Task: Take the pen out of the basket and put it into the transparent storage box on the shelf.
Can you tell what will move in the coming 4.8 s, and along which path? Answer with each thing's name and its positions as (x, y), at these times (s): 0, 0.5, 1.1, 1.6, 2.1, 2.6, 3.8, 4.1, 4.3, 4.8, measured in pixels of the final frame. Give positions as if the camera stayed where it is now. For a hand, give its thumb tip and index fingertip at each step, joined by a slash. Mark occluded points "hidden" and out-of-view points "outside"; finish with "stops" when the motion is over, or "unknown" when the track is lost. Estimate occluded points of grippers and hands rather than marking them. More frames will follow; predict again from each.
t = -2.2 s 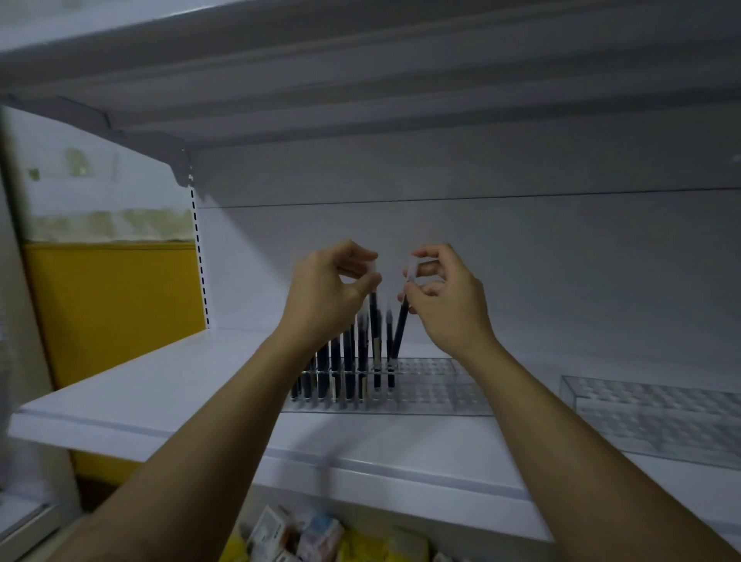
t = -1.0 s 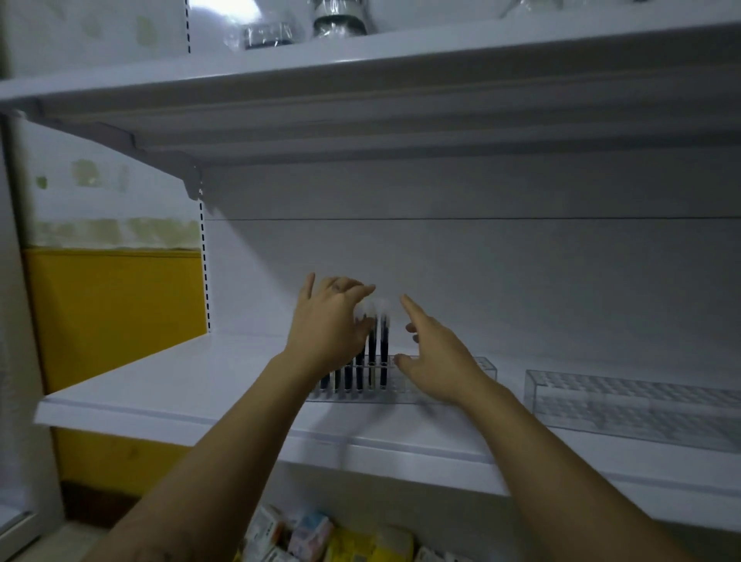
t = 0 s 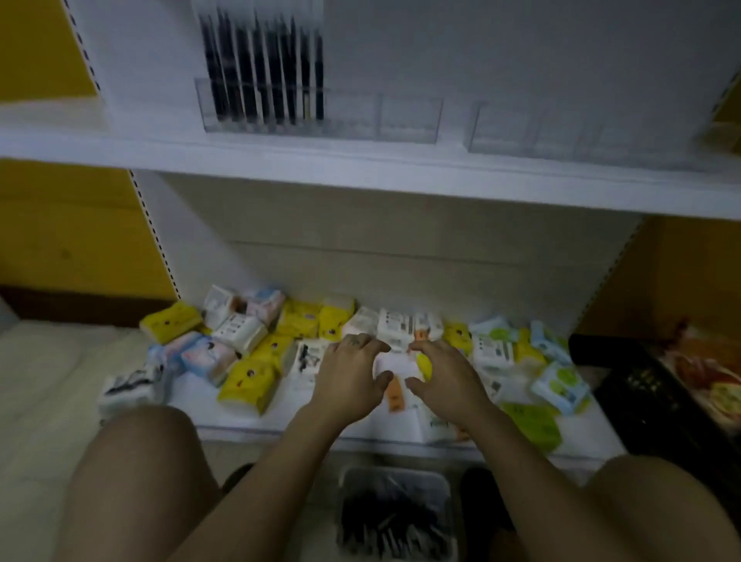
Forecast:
black pen with clear cap: hidden hidden hidden hidden hidden hidden (360, 332) (355, 243) (329, 154) outside
black pen with clear cap: hidden hidden hidden hidden hidden hidden (401, 314) (396, 241) (378, 170) (333, 3)
left hand: (393, 369)/(389, 343) (380, 473)/(379, 465) (384, 545)/(373, 524) (378, 536)/(368, 514) (365, 528)/(363, 535) (352, 515)/(350, 506) (369, 302)/(373, 303) (364, 201)/(370, 166) (335, 106)/(336, 56) outside
right hand: (406, 378)/(409, 343) (421, 490)/(427, 493) (410, 514)/(407, 504) (403, 524)/(400, 529) (407, 516)/(415, 515) (416, 524)/(412, 507) (398, 309)/(398, 304) (384, 203)/(383, 159) (373, 115)/(378, 77) outside

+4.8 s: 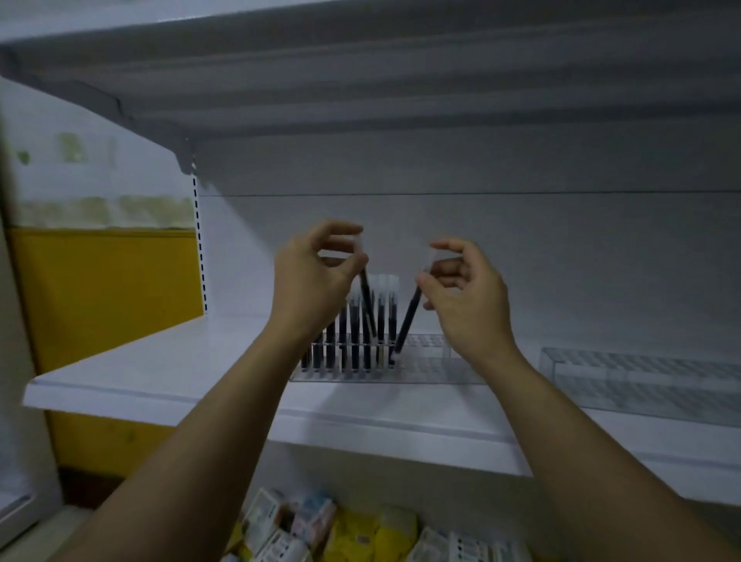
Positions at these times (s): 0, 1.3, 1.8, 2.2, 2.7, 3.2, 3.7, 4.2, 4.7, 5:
black pen with clear cap: (366, 292) (381, 318) (382, 321) hidden hidden hidden hidden hidden hidden hidden
black pen with clear cap: (413, 304) (392, 322) (394, 321) hidden hidden hidden hidden hidden hidden hidden
left hand: (365, 250)/(363, 227) (383, 272)/(378, 262) (383, 284)/(387, 265) (397, 345)/(396, 307) (475, 555)/(466, 503) outside outside outside outside outside
right hand: (419, 273)/(429, 246) (394, 311)/(384, 266) (398, 326)/(406, 263) (435, 362)/(431, 314) (510, 544)/(509, 466) outside outside outside outside outside

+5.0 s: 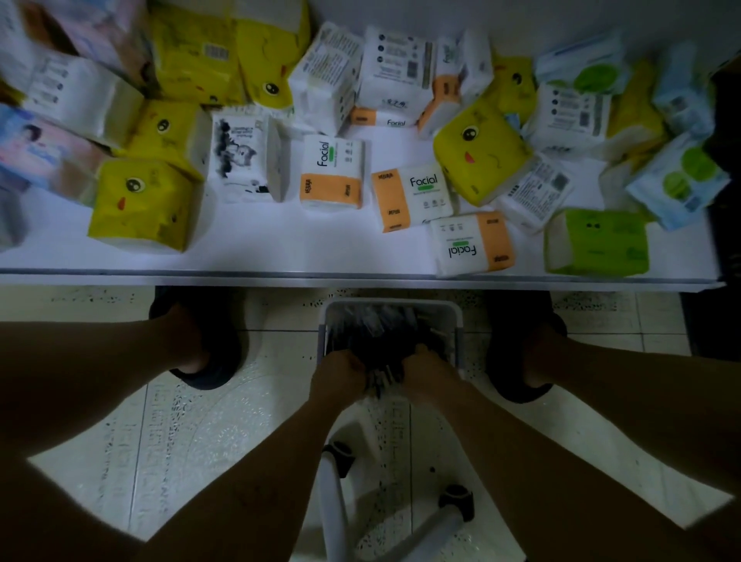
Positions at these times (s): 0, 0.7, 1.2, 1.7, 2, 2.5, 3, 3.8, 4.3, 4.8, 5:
black pen with clear cap: hidden hidden (356, 315) (349, 274) (358, 263) hidden hidden hidden hidden hidden hidden
black pen with clear cap: hidden hidden (427, 317) (406, 278) (424, 212) hidden hidden hidden hidden hidden hidden
left hand: (359, 370)/(363, 380) (344, 367)/(353, 353) (342, 335)/(359, 343) (345, 286)/(354, 308) (351, 189)/(363, 183) unknown
right hand: (397, 381)/(403, 368) (419, 330)/(429, 336) (437, 346)/(422, 344) (417, 307)/(391, 306) (427, 211)/(389, 246) unknown

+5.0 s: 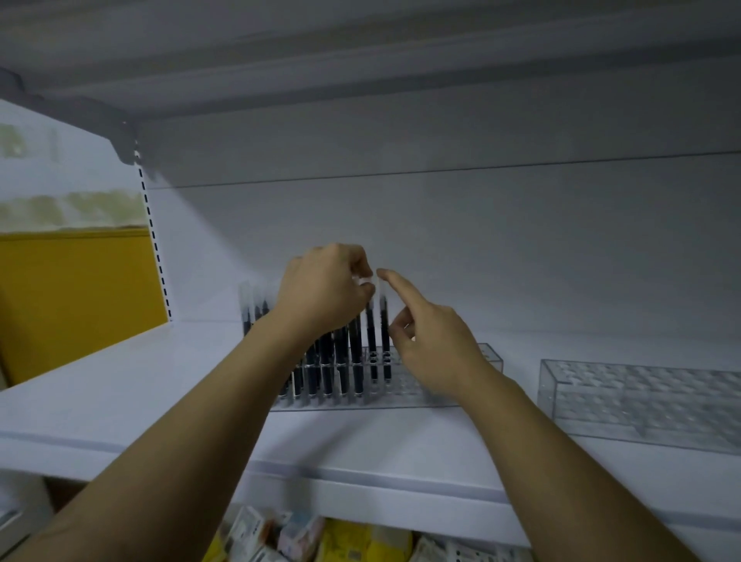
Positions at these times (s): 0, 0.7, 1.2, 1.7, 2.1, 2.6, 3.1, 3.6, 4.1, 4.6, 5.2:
left hand: (373, 277)/(368, 270) (365, 357)/(364, 292) outside/(443, 517) outside outside outside outside outside outside outside outside
right hand: (391, 324)/(379, 264) (406, 378)/(414, 310) outside/(505, 506) outside outside outside outside outside outside outside outside

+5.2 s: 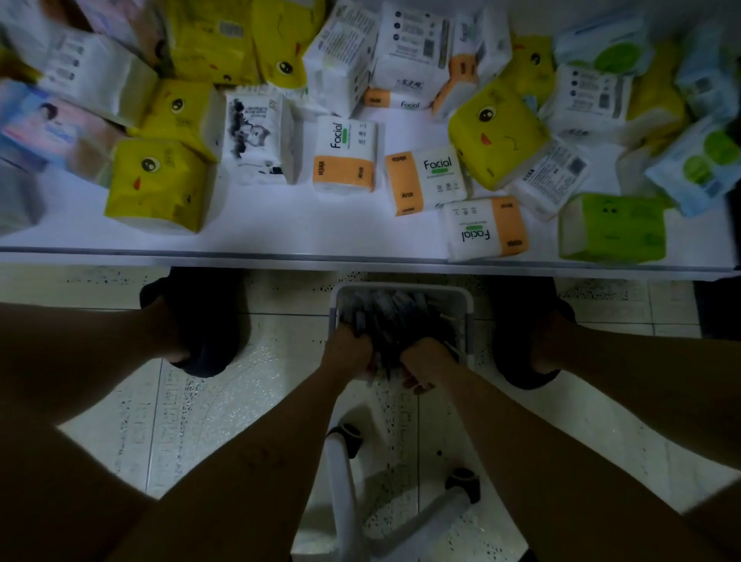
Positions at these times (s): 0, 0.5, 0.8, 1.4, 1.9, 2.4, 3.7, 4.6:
black pen with clear cap: hidden (380, 314) (377, 307) (412, 223) hidden hidden hidden hidden
black pen with clear cap: hidden (400, 316) (416, 308) (460, 226) hidden hidden hidden hidden
left hand: (365, 337)/(370, 337) (374, 319)/(386, 322) (369, 322)/(383, 318) (422, 228)/(424, 238) unknown
right hand: (404, 360)/(402, 373) (401, 320)/(393, 338) (420, 324)/(403, 332) (464, 231)/(429, 239) unknown

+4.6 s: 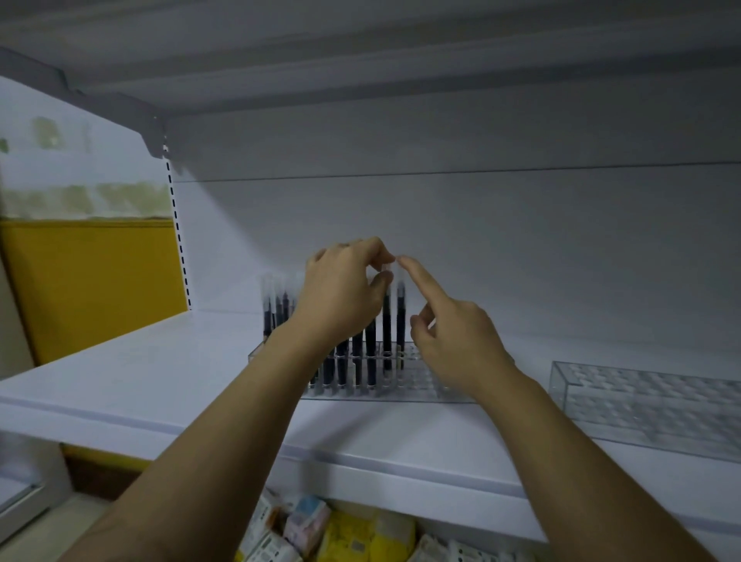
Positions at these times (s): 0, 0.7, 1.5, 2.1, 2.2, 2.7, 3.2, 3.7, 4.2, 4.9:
left hand: (389, 267)/(391, 258) (381, 294)/(387, 255) outside/(450, 511) outside outside outside outside outside outside outside
right hand: (413, 313)/(405, 246) (406, 327)/(412, 258) outside/(471, 520) outside outside outside outside outside outside outside

